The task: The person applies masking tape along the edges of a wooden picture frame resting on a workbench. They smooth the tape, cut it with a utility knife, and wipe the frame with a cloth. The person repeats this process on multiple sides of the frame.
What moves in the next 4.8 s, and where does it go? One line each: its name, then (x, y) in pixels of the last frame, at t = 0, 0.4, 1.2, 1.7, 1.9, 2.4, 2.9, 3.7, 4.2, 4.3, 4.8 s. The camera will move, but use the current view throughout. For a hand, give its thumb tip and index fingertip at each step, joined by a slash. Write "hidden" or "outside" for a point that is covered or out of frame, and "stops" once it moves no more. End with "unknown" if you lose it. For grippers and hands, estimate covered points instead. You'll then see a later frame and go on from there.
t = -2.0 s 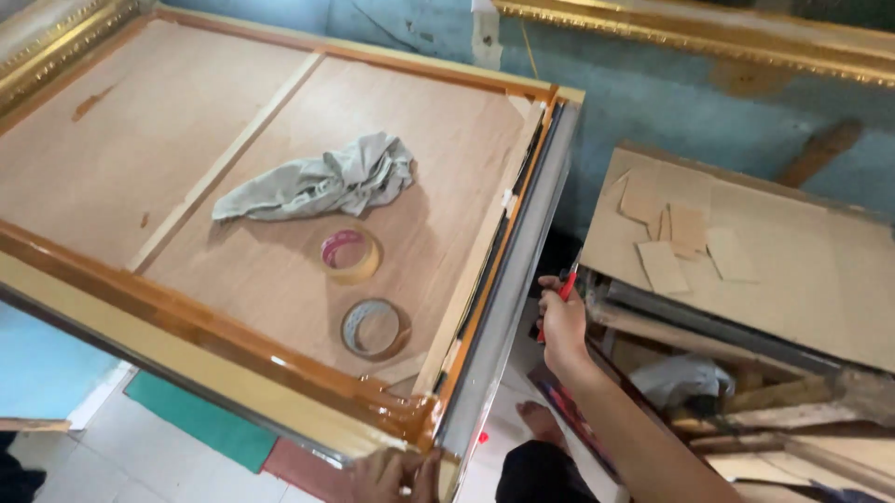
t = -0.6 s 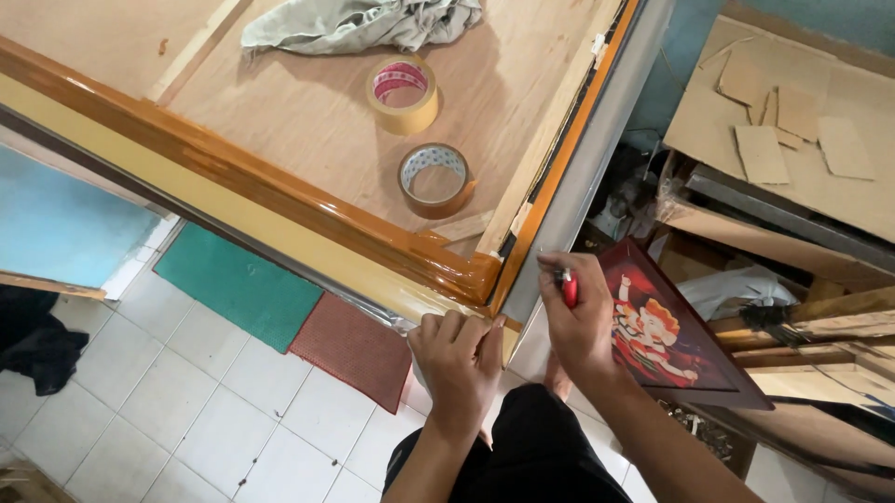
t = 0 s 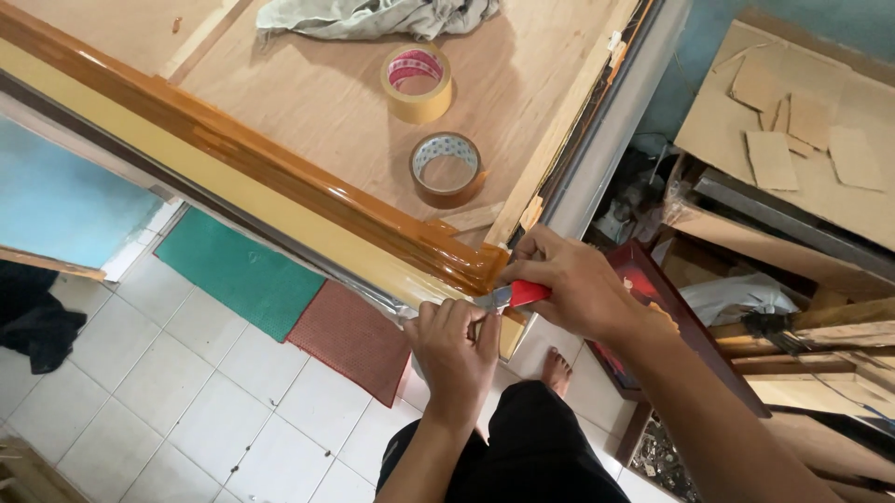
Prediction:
red utility knife: (520, 293) (512, 289) (570, 288) (545, 301) (547, 299) (545, 297) (544, 298) (554, 228) (565, 137) (574, 126) (643, 70)
left hand: (494, 306)/(483, 320) (485, 304)/(474, 315) (463, 288)/(419, 295) (506, 313)/(487, 307) (504, 303)/(477, 302) (494, 291)/(479, 292) (478, 283)/(468, 299) (513, 234)/(519, 225) (581, 135)/(598, 137) (589, 125)/(606, 129) (659, 61)/(664, 72)
right hand: (507, 298)/(498, 283) (509, 297)/(494, 274) (522, 285)/(533, 267) (511, 295)/(513, 291) (513, 292)/(516, 289) (510, 291)/(514, 290) (512, 292)/(512, 291) (565, 252)/(555, 220) (592, 111)/(611, 89) (604, 81)/(623, 60) outside

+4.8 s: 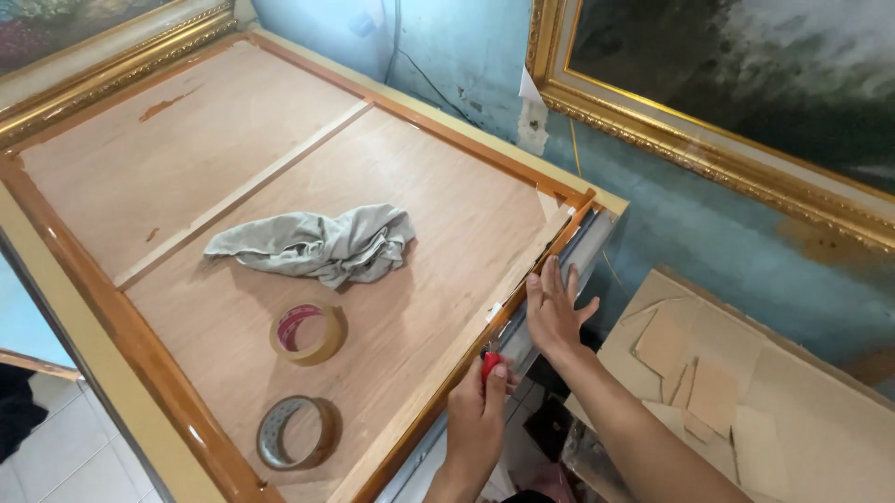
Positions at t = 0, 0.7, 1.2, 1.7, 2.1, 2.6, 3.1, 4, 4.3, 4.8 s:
red utility knife: (491, 365) (540, 337) (535, 344) (530, 341) (458, 334) (272, 442) outside outside (314, 488) (454, 358)
light grey cloth: (322, 245) (322, 245) (322, 245) (322, 245) (322, 245) (390, 227) (509, 384) (422, 453) (406, 461) (529, 311)
left hand: (500, 364)/(515, 366) (547, 340)/(553, 336) (542, 345)/(548, 343) (538, 342)/(546, 342) (443, 318)/(471, 314) (257, 432)/(296, 412) outside outside (326, 479)/(351, 482) (470, 353)/(481, 353)
right hand: (532, 276)/(551, 256) (604, 208)/(601, 195) (591, 202)/(588, 198) (594, 212)/(587, 198) (487, 223)/(475, 214) (425, 197)/(431, 201) (495, 358)/(505, 349) (384, 438)/(410, 413) (375, 484)/(380, 464) (513, 284)/(528, 269)

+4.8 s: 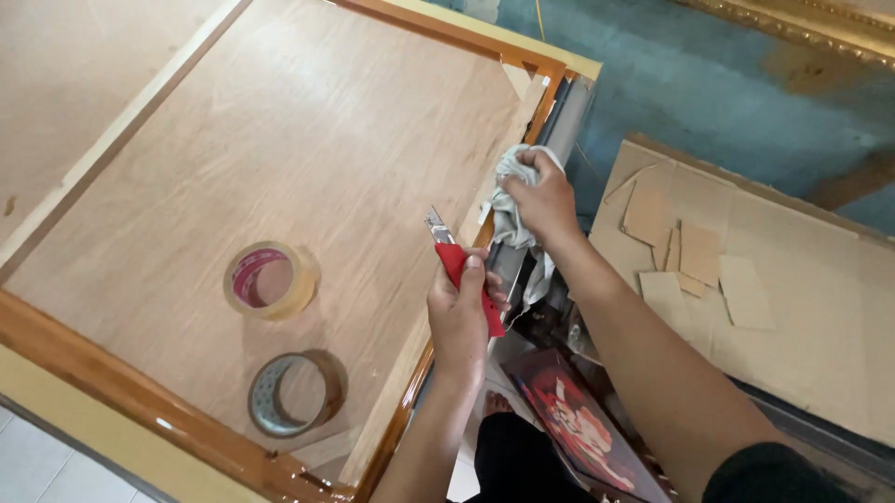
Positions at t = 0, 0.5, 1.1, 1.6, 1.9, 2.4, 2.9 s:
red utility knife: (459, 268) (472, 186) (487, 166) (477, 178) (459, 189) (395, 254) (228, 478)
light grey cloth: (520, 203) (533, 209) (569, 100) (562, 101) (575, 90) (488, 277) (416, 417)
left hand: (477, 259)/(488, 256) (487, 176)/(495, 173) (497, 154)/(509, 155) (487, 167)/(501, 169) (463, 177)/(474, 173) (406, 242)/(420, 235) (240, 473)/(279, 465)
right hand: (500, 176)/(512, 156) (487, 214)/(493, 201) (549, 73)/(557, 71) (548, 94)/(550, 80) (557, 65)/(569, 65) (453, 270)/(469, 261) (390, 359)/(425, 332)

